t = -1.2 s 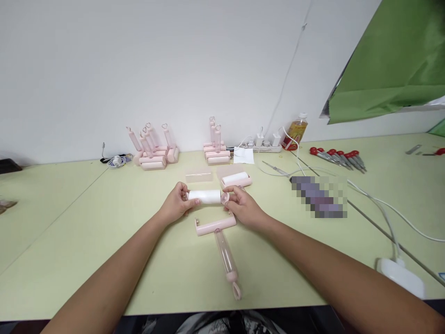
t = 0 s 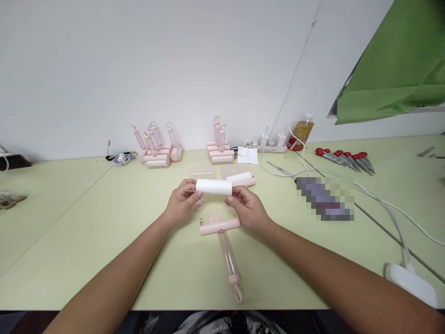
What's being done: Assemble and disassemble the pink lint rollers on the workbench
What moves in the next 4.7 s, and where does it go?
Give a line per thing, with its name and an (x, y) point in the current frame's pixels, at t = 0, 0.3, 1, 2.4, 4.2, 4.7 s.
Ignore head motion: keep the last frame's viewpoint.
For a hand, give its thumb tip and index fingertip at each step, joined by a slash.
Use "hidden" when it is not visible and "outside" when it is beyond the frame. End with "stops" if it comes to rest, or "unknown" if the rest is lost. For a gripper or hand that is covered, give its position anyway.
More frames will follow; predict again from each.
white lint roll: (214, 187) (171, 172) (177, 174) stops
pink roller frame: (220, 226) (220, 226) (220, 226) (213, 228) (216, 226) (196, 179)
clear pink handle tube: (228, 253) (228, 253) (228, 253) (220, 257) hidden (227, 225)
round pink end cap: (195, 188) (202, 201) stops
left hand: (203, 192)/(202, 194) (161, 165)/(161, 168) (180, 169)/(177, 163) (214, 184)/(212, 185) (227, 231)/(233, 228) (199, 181)/(197, 181)
right hand: (228, 198)/(227, 194) (224, 211)/(219, 203) (224, 222)/(221, 217) (217, 228)/(226, 227) unknown

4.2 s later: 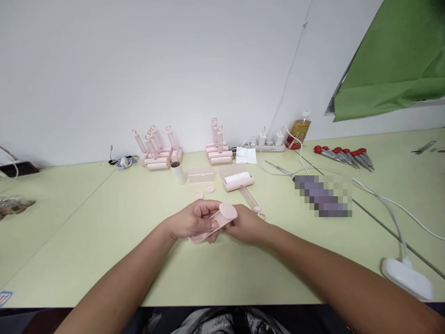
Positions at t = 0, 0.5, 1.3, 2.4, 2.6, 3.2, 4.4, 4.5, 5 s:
pink roller frame: (213, 224) (195, 180) (206, 189) (201, 186) stops
clear pink handle tube: hidden (224, 223) (222, 225) (223, 209) (219, 213) (212, 208) (209, 202) (202, 192) (159, 172)
left hand: (223, 228)/(230, 226) (198, 181)/(197, 182) (206, 186)/(205, 187) (221, 201)/(218, 203) (213, 214)/(212, 212) (218, 215)/(216, 215) (206, 207)/(211, 194) (202, 199)/(202, 191) (173, 174)/(163, 165)

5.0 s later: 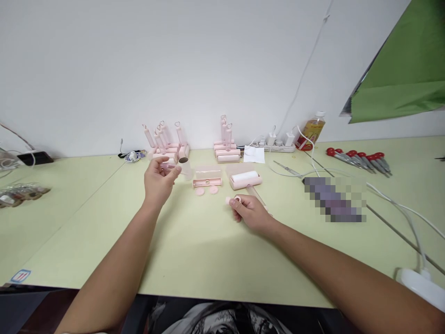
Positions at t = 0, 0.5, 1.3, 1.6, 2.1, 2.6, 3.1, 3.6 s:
clear pink handle tube: (168, 167) (188, 178) stops
pink heart-loop handle cap: (234, 199) (232, 201) (227, 206) (217, 202) (183, 159) (184, 161) stops
pink heart-loop handle cap: (267, 212) (267, 212) (267, 212) (267, 212) (267, 212) (267, 212) (267, 215) (261, 219)
left hand: (181, 169)/(171, 160) (193, 179)/(190, 175) (228, 211)/(228, 208) (220, 202)/(219, 205) (185, 159)/(185, 165) (185, 163)/(179, 157) (226, 199)/(227, 203) (215, 195)/(213, 199)
right hand: (229, 199)/(238, 212) (227, 201)/(237, 214) (224, 210)/(234, 217) (225, 213)/(225, 213) (225, 214)/(225, 216) (228, 209)/(228, 214) (252, 197)/(254, 191) (248, 198)/(250, 194)

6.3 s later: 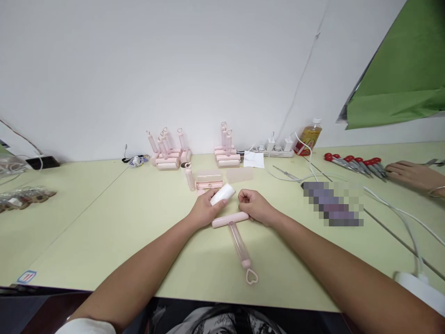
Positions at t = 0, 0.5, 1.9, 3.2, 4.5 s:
white lint roll: (222, 195) (227, 196) (225, 198) (254, 173) (257, 168)
pink roller frame: (230, 220) (224, 227) stops
round pink end cap: hidden (209, 194) (206, 193) (216, 196) (222, 204)
left hand: (226, 201)/(226, 194) (225, 201)/(214, 188) (222, 198)/(205, 190) (230, 195)/(219, 204) (220, 200)/(226, 194)
right hand: (239, 207)/(241, 202) (240, 196)/(233, 190) (244, 201)/(233, 193) (259, 171)/(262, 160) (246, 196)/(245, 199)

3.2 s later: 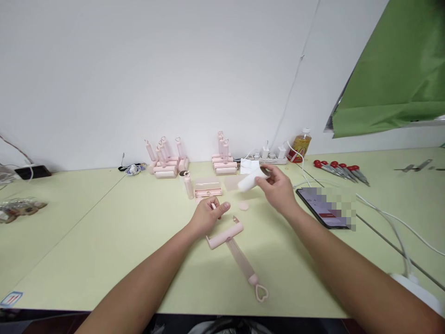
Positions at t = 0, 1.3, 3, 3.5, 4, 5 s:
pink roller frame: (225, 236) (225, 236) (237, 218) (233, 232) (232, 229) (234, 239)
clear pink handle tube: (241, 259) (241, 259) (252, 221) (250, 224) (249, 228) (249, 228)
round pink end cap: (215, 204) (220, 212) (236, 201) stops
left hand: (229, 202)/(218, 211) (219, 208)/(224, 201) (222, 200)/(228, 208) (240, 234)/(245, 237) (239, 230)/(236, 235) (240, 241)/(241, 241)
right hand: (255, 179)/(258, 168) (244, 203)/(243, 206) (257, 232)/(256, 226) unknown

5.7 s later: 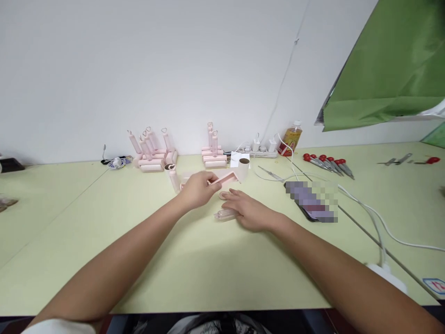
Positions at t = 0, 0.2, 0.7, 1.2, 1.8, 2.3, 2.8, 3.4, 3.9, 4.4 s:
pink roller frame: (225, 178) (232, 182) (230, 188) stops
clear pink handle tube: (227, 214) (226, 213) (226, 209) (223, 211) (221, 208) (218, 210) (219, 207) (220, 201) (212, 215) (211, 217)
pink heart-loop handle cap: hidden hidden hidden hidden hidden hidden hidden (229, 203) (226, 212) (236, 208)
left hand: (222, 183)/(218, 187) (227, 182)/(225, 182) (224, 189)/(223, 186) (226, 175)/(227, 170) (224, 182)/(229, 173) (225, 182)/(228, 174) (224, 182)/(229, 174) (223, 199)/(229, 195) (214, 218)/(213, 215) (222, 216)/(212, 223)
right hand: (242, 215)/(223, 213) (241, 215)/(223, 215) (239, 213)/(219, 205) (236, 214)/(219, 210) (232, 212)/(219, 206) (230, 213)/(216, 203) (228, 212)/(215, 197) (230, 213)/(227, 210) (221, 210)/(229, 227) (231, 205)/(243, 219)

